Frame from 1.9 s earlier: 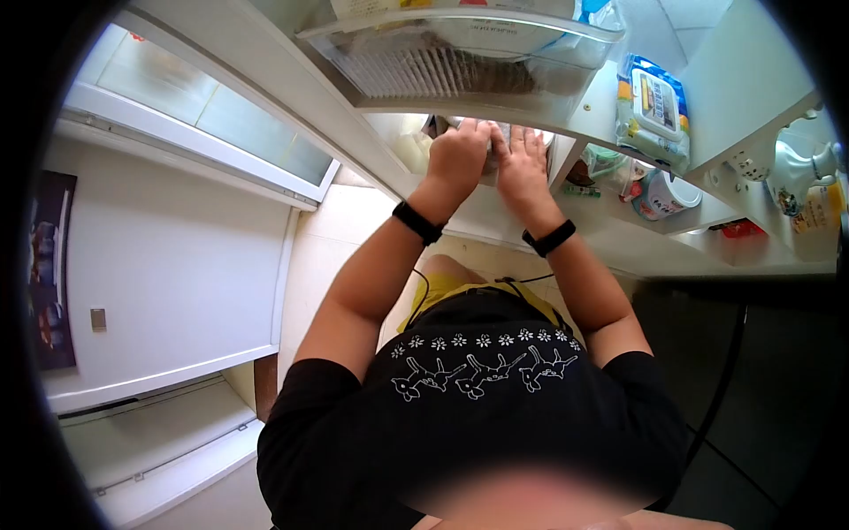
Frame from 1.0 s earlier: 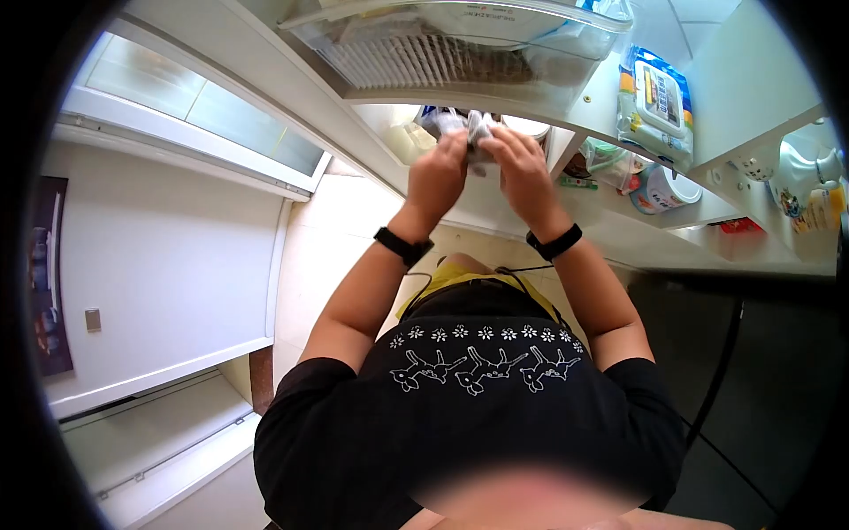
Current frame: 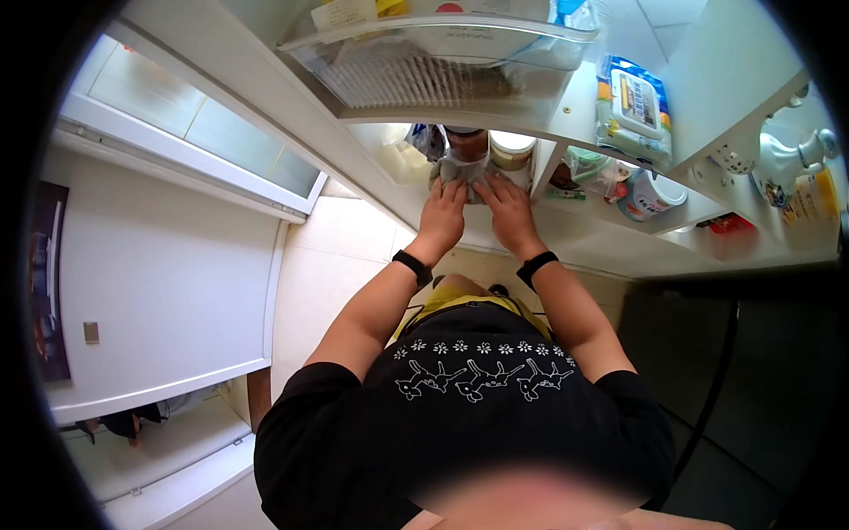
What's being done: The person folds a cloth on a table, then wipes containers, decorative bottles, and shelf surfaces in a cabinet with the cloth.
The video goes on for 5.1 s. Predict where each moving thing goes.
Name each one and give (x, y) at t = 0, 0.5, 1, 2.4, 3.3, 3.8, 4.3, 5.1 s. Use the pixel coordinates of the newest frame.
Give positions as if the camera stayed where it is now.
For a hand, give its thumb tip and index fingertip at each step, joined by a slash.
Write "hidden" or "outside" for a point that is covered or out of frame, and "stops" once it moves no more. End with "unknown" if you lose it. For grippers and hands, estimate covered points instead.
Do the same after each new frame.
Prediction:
gray cleaning cloth: (464, 176) (465, 177) (465, 175) (470, 186) (474, 199) (485, 194) (481, 136) (485, 143)
left hand: (458, 207)/(465, 185) (458, 211)/(464, 183) (457, 218)/(466, 184) (460, 220)/(472, 201) (465, 237)/(474, 206) (465, 223)/(471, 185) (479, 140)/(473, 118) (487, 126)/(481, 115)
right hand: (498, 204)/(479, 183) (491, 208)/(478, 184) (484, 201)/(476, 177) (504, 212)/(485, 193) (510, 214)/(491, 194) (524, 212)/(509, 192) (495, 146)/(489, 123) (491, 152)/(490, 143)

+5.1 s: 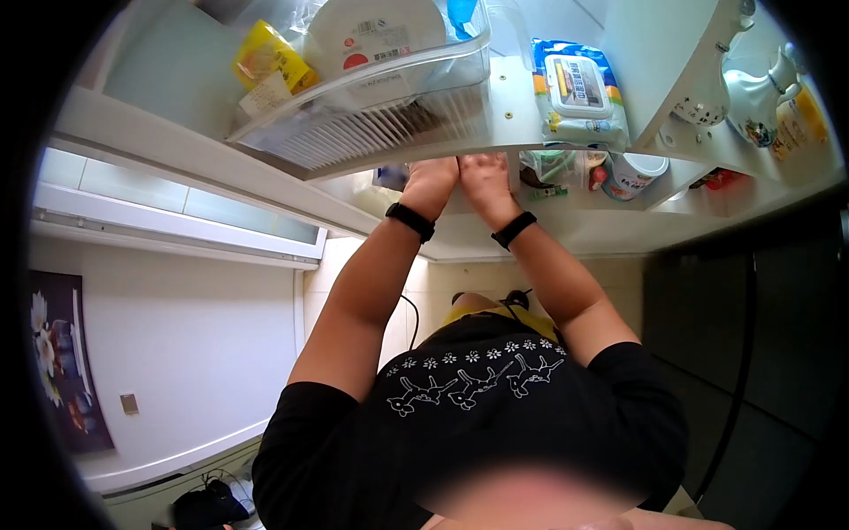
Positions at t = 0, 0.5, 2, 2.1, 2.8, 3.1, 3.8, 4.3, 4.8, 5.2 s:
gray cleaning cloth: (451, 164) (455, 167) (440, 238) (418, 241) (408, 225) (443, 246) (458, 220) (465, 206) (461, 196) (461, 195)
left hand: (451, 146)/(444, 137) (442, 159)/(442, 155) (424, 251)/(431, 233) (409, 250)/(414, 231) (402, 234)/(393, 211) (432, 255)/(429, 242) (449, 241)/(451, 209) (456, 221)/(454, 197) (456, 219)/(454, 213) (460, 221)/(454, 217)
right hand: (462, 171)/(459, 162) (465, 163)/(457, 149) (461, 241)/(444, 232) (445, 241)/(427, 235) (428, 231)/(412, 221) (465, 243)/(447, 237) (490, 234)/(473, 225) (478, 225)/(468, 213) (470, 219)/(467, 212) (472, 218)/(474, 214)

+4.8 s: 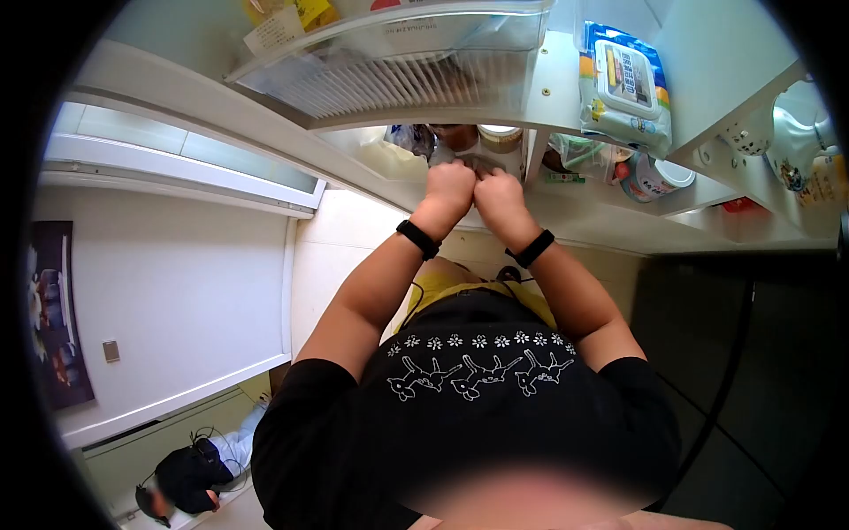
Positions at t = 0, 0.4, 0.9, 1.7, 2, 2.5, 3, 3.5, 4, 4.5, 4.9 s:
gray cleaning cloth: (474, 166) (474, 165) (474, 167) (477, 185) (509, 238) (530, 223) (622, 95) (637, 108) (633, 112) (629, 107) (616, 90)
left hand: (465, 189)/(464, 182) (468, 191)/(463, 186) (466, 188)/(461, 186) (464, 192)/(463, 188) (485, 236)/(499, 232) (476, 252)/(509, 263) (617, 174)/(636, 109) (620, 149)/(626, 97) (613, 150)/(624, 96) (597, 146)/(622, 102) (597, 135)/(619, 107)
right hand: (480, 191)/(478, 183) (482, 190)/(484, 187) (480, 196)/(481, 198) (494, 211)/(481, 199) (543, 266)/(527, 249) (564, 262)/(554, 261) (655, 143)/(647, 104) (809, 409)/(798, 405) unknown

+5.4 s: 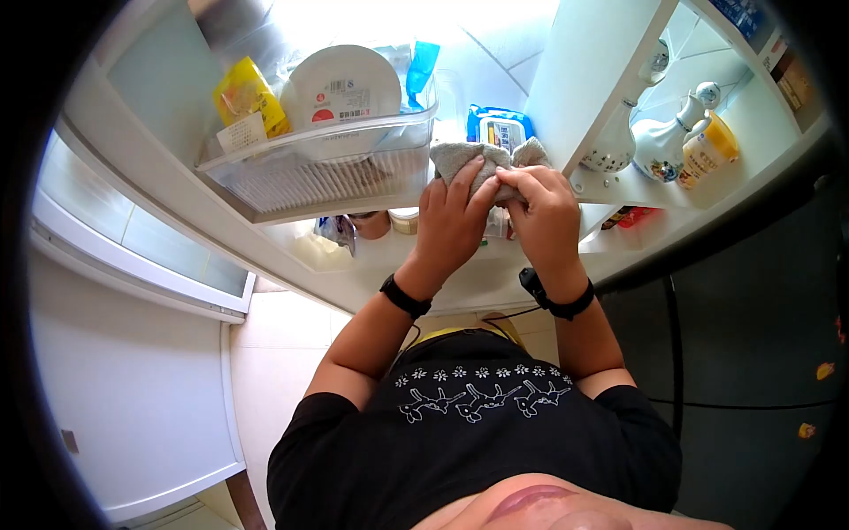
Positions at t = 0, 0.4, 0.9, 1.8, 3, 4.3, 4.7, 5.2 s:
gray cleaning cloth: (491, 166) (494, 174) (493, 179) (634, 46) (494, 153) (470, 226) (470, 239) (529, 257)
left hand: (481, 201)/(494, 175) (475, 207)/(488, 187) (480, 223)/(498, 201) (608, 64)/(625, 3) (479, 207)/(488, 171) (456, 269)/(474, 261) (456, 282)/(480, 267) (521, 306)/(553, 294)
right hand: (510, 193)/(504, 171) (509, 206)/(502, 187) (526, 213)/(513, 203) (585, 62)/(660, 49) (499, 201)/(499, 169) (487, 265)/(491, 265) (501, 267)/(498, 249) (573, 256)/(567, 241)

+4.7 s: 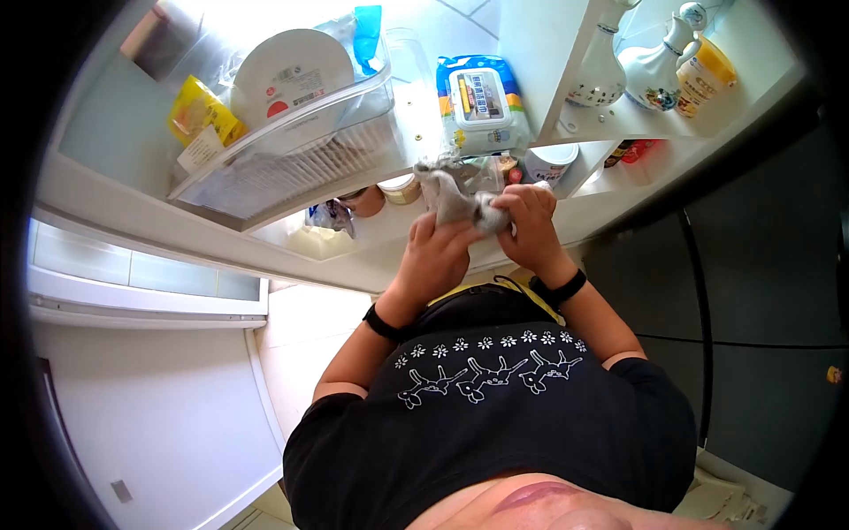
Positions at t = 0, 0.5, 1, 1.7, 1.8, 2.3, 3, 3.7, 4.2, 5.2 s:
gray cleaning cloth: (464, 199) (531, 208) (550, 166) hidden hidden hidden hidden (607, 196) (669, 158) (655, 128)
left hand: (458, 247)/(480, 227) (531, 261)/(562, 244) (527, 185)/(540, 153) (524, 163)/(528, 154) (524, 162)/(528, 155) (527, 165)/(530, 160) (532, 168)/(529, 158) (593, 262)/(633, 219) (657, 220)/(686, 185) (642, 158)/(654, 124)
right hand: (503, 222)/(495, 205) (578, 200)/(570, 185) (561, 177)/(568, 153) (535, 152)/(536, 146) (533, 145)/(533, 135) (528, 151)/(527, 129) (534, 151)/(539, 145) (614, 216)/(631, 218) (684, 177)/(702, 179) (661, 132)/(670, 128)

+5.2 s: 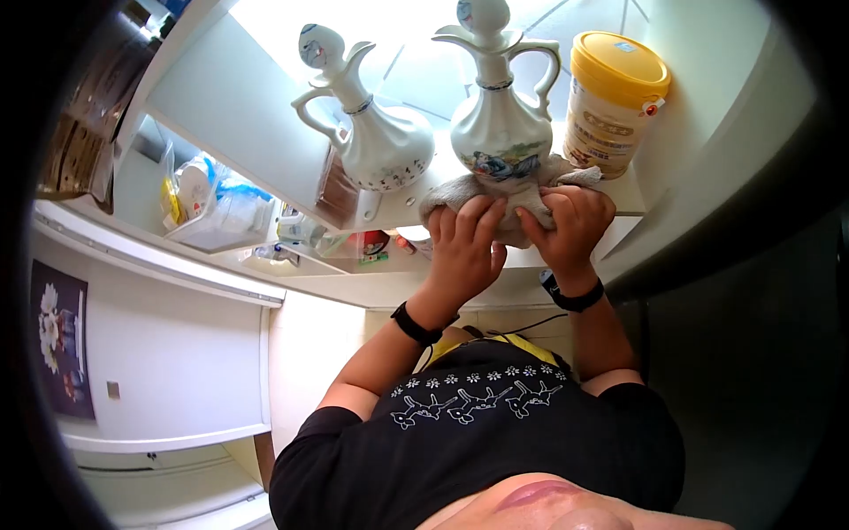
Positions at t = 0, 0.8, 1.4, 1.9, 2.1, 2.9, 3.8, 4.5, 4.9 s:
gray cleaning cloth: (511, 203) (525, 178) (508, 158) (503, 175) (503, 184) (496, 206) (532, 219) (552, 217) (518, 220)
left hand: (494, 242)/(500, 198) (499, 222)/(511, 185) (505, 188)/(509, 154) (504, 204)/(507, 190) (502, 212)/(507, 197) (480, 250)/(485, 217) (500, 253)/(514, 227) (502, 245)/(526, 222) (474, 243)/(485, 237)
right hand: (516, 208)/(542, 200) (559, 200)/(574, 197) (533, 178)/(544, 156) (529, 194)/(539, 183) (531, 200)/(536, 186) (518, 229)/(521, 201) (559, 235)/(568, 200) (589, 229)/(599, 198) (556, 232)/(554, 204)

